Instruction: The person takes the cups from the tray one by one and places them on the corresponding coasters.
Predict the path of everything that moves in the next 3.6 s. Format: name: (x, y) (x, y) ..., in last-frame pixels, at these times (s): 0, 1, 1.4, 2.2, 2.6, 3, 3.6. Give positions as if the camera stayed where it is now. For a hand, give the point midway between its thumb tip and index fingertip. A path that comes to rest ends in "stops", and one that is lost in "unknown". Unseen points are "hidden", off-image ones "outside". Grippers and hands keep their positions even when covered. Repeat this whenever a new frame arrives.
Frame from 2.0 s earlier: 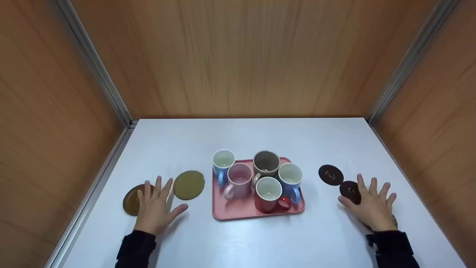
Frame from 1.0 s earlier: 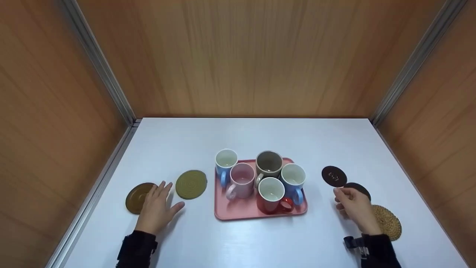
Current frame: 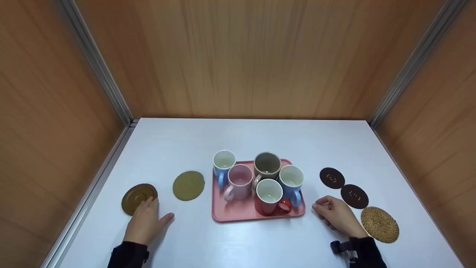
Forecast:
olive green round coaster: (188, 185) (190, 182) (191, 178) (191, 171) (195, 163) (203, 153) (211, 147)
left hand: (161, 208) (192, 206) (193, 201) (193, 192) (196, 181) (202, 170) (210, 165)
right hand: (310, 205) (300, 209) (301, 211) (301, 212) (302, 216) stops

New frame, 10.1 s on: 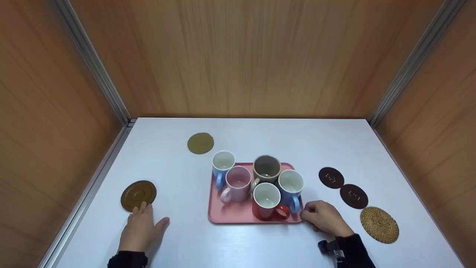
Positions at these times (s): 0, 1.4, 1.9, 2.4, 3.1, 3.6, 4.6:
brown wooden coaster: (138, 196) (188, 189) (194, 188) (195, 186) (197, 173) (198, 168) (208, 156)
left hand: (155, 212) (195, 211) (198, 209) (200, 206) (200, 189) (200, 183) (208, 169)

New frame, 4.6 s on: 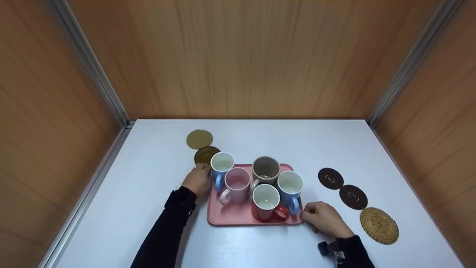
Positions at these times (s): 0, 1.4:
brown wooden coaster: (207, 157) (229, 153)

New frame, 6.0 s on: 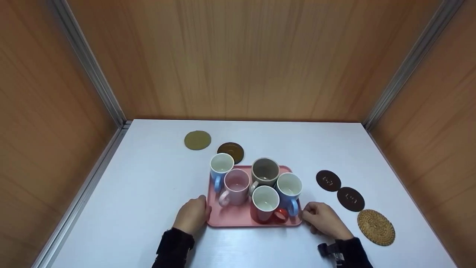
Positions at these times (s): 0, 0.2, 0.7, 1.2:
small dark smiley coaster: (329, 181) (329, 181) (323, 175) (302, 163)
right hand: (299, 216) (306, 202) (317, 184) (304, 171)

